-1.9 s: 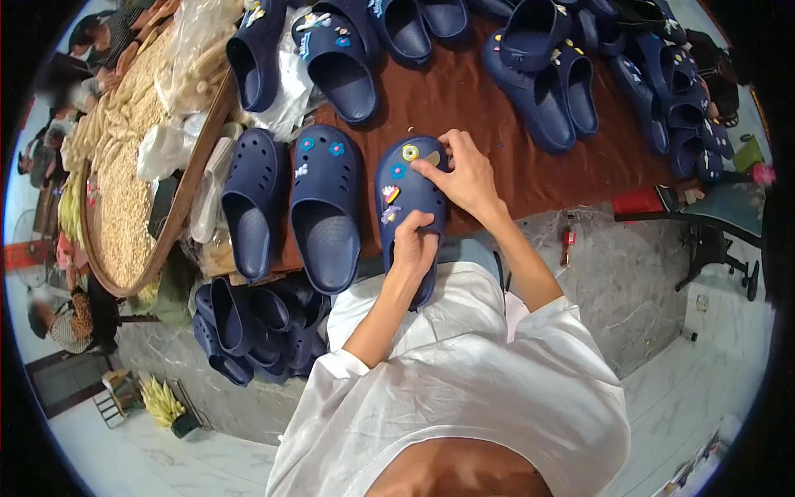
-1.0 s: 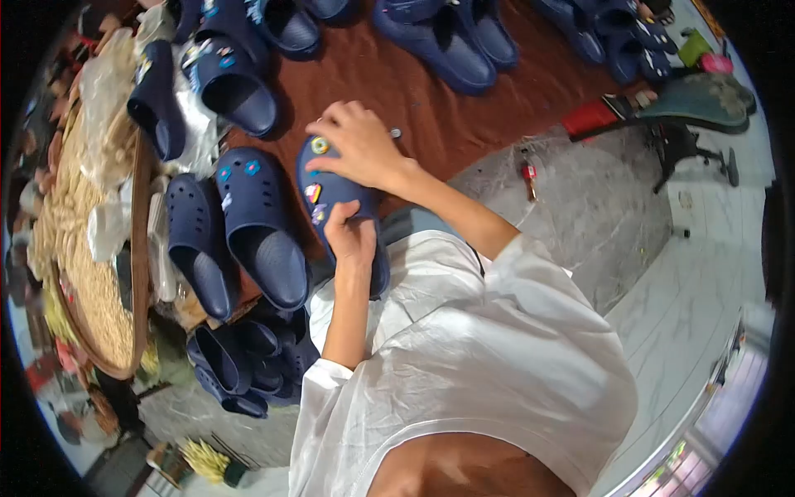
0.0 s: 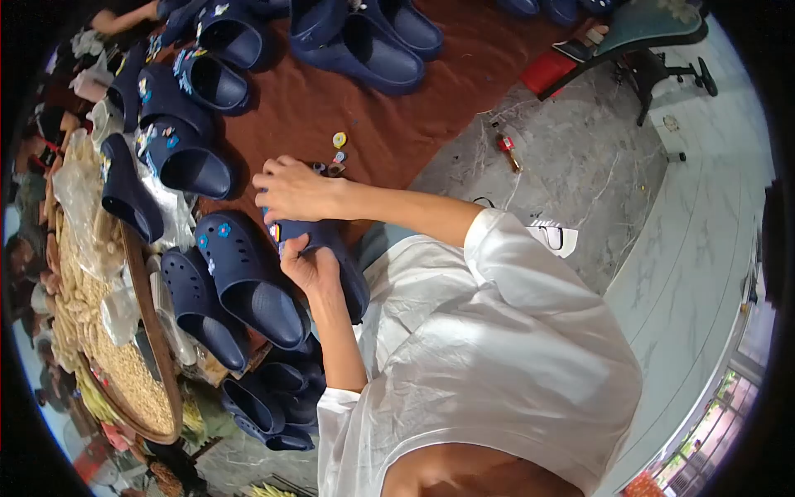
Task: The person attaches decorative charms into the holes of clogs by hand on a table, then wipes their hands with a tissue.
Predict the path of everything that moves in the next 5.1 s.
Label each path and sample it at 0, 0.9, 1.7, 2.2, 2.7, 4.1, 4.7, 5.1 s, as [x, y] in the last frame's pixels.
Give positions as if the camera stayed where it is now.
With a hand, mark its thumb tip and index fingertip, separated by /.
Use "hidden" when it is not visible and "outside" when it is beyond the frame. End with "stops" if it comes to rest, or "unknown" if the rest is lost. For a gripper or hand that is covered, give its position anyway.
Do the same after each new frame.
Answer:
navy clog: [317, 248] [307, 235] [315, 238] [321, 231] [315, 226] [296, 216] stops
pink and yellow boat charm: [275, 231] [276, 230] [287, 225] [285, 222] [278, 211] [255, 199] stops
lilac cartoon charm: hidden hidden [290, 249] [294, 247] [282, 239] [256, 221] stops
left hand: [305, 238]/[288, 213] [274, 247]/[276, 226] [289, 250]/[290, 231] [294, 248]/[291, 234] [283, 239]/[282, 222] [318, 372]/[318, 370] [359, 385]/[366, 392] [356, 371]/[344, 366]
right hand: [271, 221]/[268, 204] [291, 165]/[293, 156] [273, 243]/[265, 233] [276, 245]/[268, 235] [270, 233]/[262, 223] [335, 335]/[326, 329] [340, 386]/[339, 378] [337, 352]/[333, 344]

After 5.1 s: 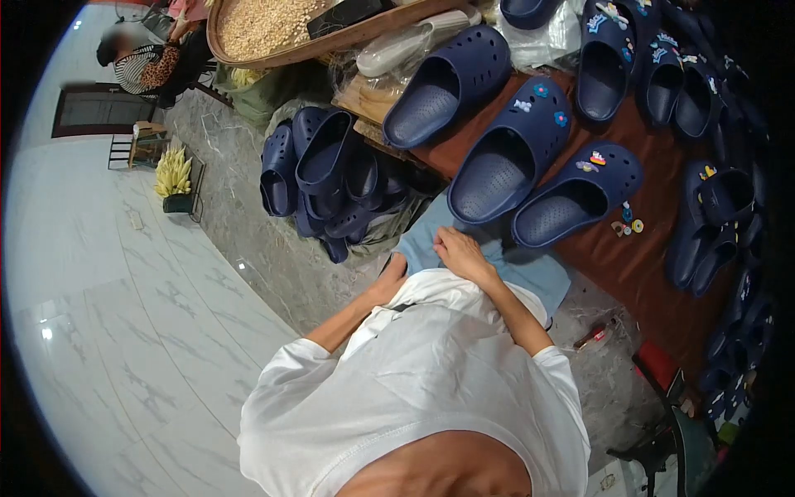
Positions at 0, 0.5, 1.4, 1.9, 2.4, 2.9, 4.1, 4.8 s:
crumpled white tissue: hidden hidden hidden [373, 250] [468, 445] hidden hidden hidden
left hand: [418, 269]/[416, 253] [421, 265]/[414, 251] [421, 272]/[418, 248] [369, 257]/[371, 251] [483, 440]/[494, 432] [418, 425]/[419, 419] [377, 446]/[356, 439] [337, 495]/[306, 483]

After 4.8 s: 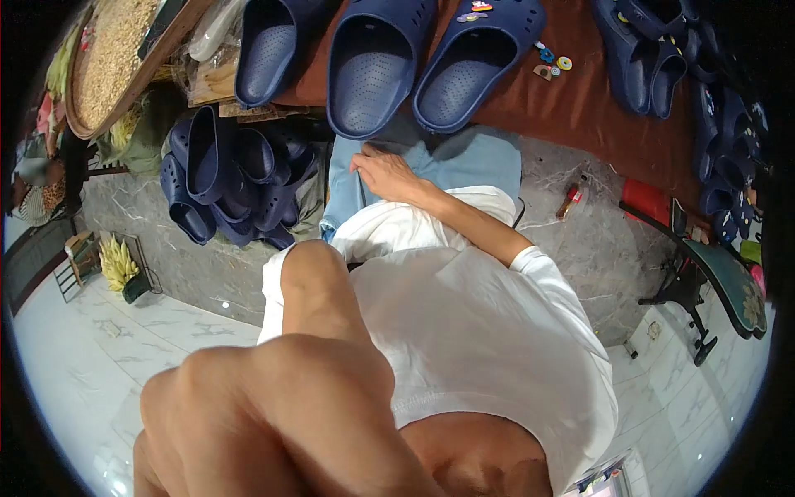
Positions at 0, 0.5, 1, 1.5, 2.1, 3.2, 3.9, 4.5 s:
navy clog: [477, 57] [477, 57] [477, 57] [477, 57] [477, 57] [481, 58] [488, 67] [475, 73]
pink and yellow boat charm: [481, 6] [481, 6] [481, 6] [481, 6] [481, 6] [484, 10] [477, 25] [501, 45]
lilac cartoon charm: [471, 17] [471, 17] [471, 17] [471, 17] [471, 17] [474, 21] [475, 39] [492, 63]
crumpled white tissue: hidden hidden [313, 179] [323, 242] hidden hidden hidden hidden
left hand: outside outside [271, 177]/[279, 148] [328, 246]/[329, 243] [347, 229]/[344, 231] [332, 228]/[330, 243] [468, 77]/[489, 87] [460, 67]/[492, 71]
right hand: [363, 169]/[355, 169] [362, 171]/[354, 170] [359, 169]/[353, 167] [347, 183]/[343, 174] [404, 183]/[399, 180] [517, 65]/[519, 33] [505, 59]/[508, 40] [501, 78]/[520, 71]

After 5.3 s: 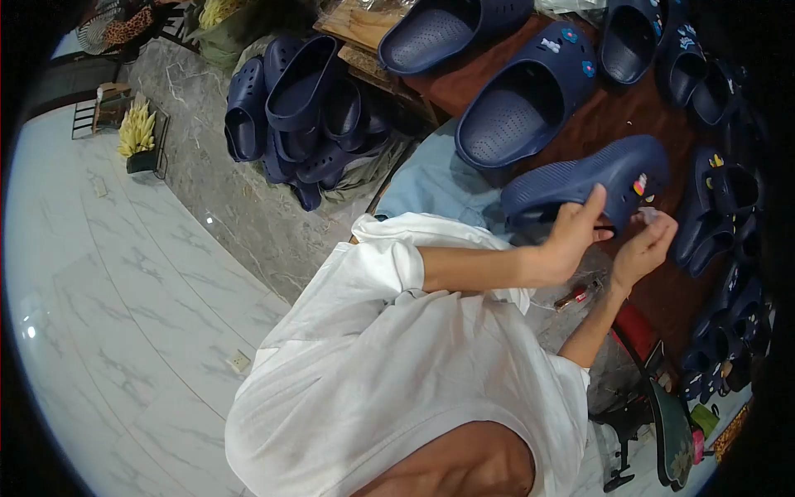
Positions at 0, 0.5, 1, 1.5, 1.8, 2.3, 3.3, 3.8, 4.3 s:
navy clog: [589, 186] [604, 177] [604, 177] [604, 177] [604, 177] [592, 187] [565, 182] [568, 180] [573, 178]
pink and yellow boat charm: [640, 185] [632, 148] [632, 148] [632, 148] [632, 148] [617, 156] [599, 158] [601, 160] hidden
lilac cartoon charm: [647, 215] hidden hidden hidden hidden [643, 231] stops
left hand: [603, 188]/[616, 210] [590, 146]/[606, 167] [399, 238]/[388, 227] [401, 164]/[408, 152] [402, 172]/[413, 163] [539, 217]/[551, 203] [592, 165]/[595, 161] [588, 159]/[598, 161] [590, 152]/[606, 162]
right hand: [657, 214]/[649, 209] [656, 194]/[666, 187] [655, 204]/[662, 198] [632, 222]/[640, 217] [657, 214]/[665, 211] [621, 198]/[632, 193] [605, 164]/[612, 152] [603, 156]/[618, 159] [627, 157]/[636, 174]

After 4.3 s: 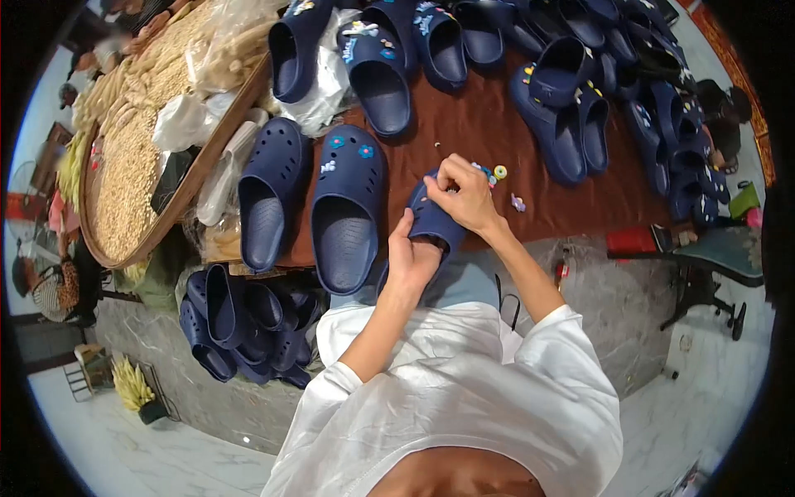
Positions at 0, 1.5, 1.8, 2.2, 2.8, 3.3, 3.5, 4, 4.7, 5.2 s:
navy clog: [430, 230] [243, 174] [227, 177] stops
navy clog: [348, 207] [348, 207] [348, 207] [348, 207] [382, 219] [390, 231] stops
blue flower charm: [366, 150] [366, 150] [366, 150] [366, 151] [396, 161] [415, 183] [418, 182] [433, 178] [461, 165] [461, 165]
blue flower charm: [337, 142] [337, 142] [337, 142] [336, 143] [363, 152] [385, 169] stops
white cartoon charm: [328, 166] [328, 166] [328, 166] [328, 166] [358, 180] [375, 197] [375, 197] [376, 198] [375, 198] [408, 171]
left hand: [411, 209]/[433, 199] [192, 188]/[198, 181] [188, 186]/[198, 178] [183, 174]/[193, 178] [309, 241]/[313, 231] [367, 221]/[386, 208] [386, 204]/[399, 195] [397, 227]/[402, 203] [365, 220]/[376, 203] [365, 217]/[378, 195]
right hand: [430, 186]/[448, 188] [393, 244]/[393, 225] [375, 243]/[387, 212] [361, 239]/[382, 206] [403, 243]/[416, 211] [420, 216]/[435, 200] [403, 189]/[428, 176] [436, 178]/[435, 179] [374, 203]/[373, 191] [398, 178]/[402, 172]

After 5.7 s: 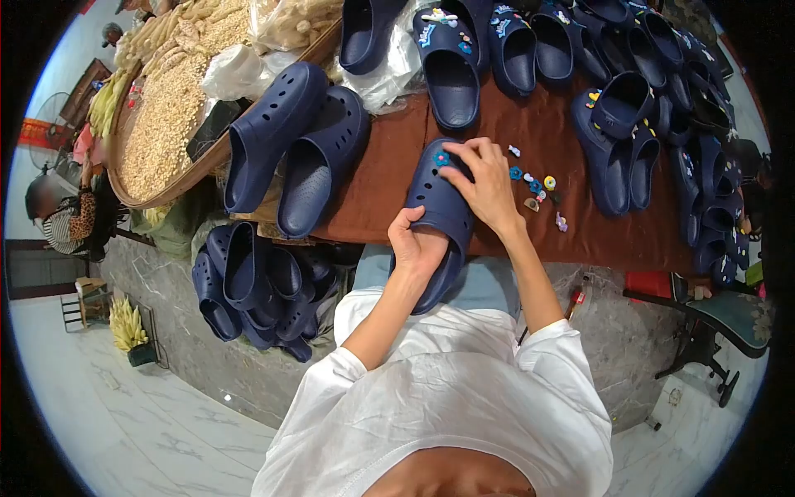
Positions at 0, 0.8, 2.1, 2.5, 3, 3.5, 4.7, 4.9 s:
navy clog: [437, 221] [436, 220] [423, 208] stops
blue flower charm: [441, 158] hidden [486, 171] stops
crumpled white tissue: hidden hidden hidden hidden hidden hidden [329, 317] [356, 296]
left hand: [420, 208]/[436, 184] [421, 205]/[438, 182] [330, 306]/[339, 319] [358, 367]/[356, 369] [368, 353]/[365, 327] [372, 343]/[377, 336] [314, 323]/[312, 318] [340, 299]/[337, 286]
right hand: [446, 171]/[451, 148] [443, 162]/[449, 150] [408, 318]/[400, 302] [387, 338]/[384, 335] [388, 314]/[381, 296] [388, 313]/[383, 300] [384, 311]/[377, 301] [381, 320]/[377, 302]

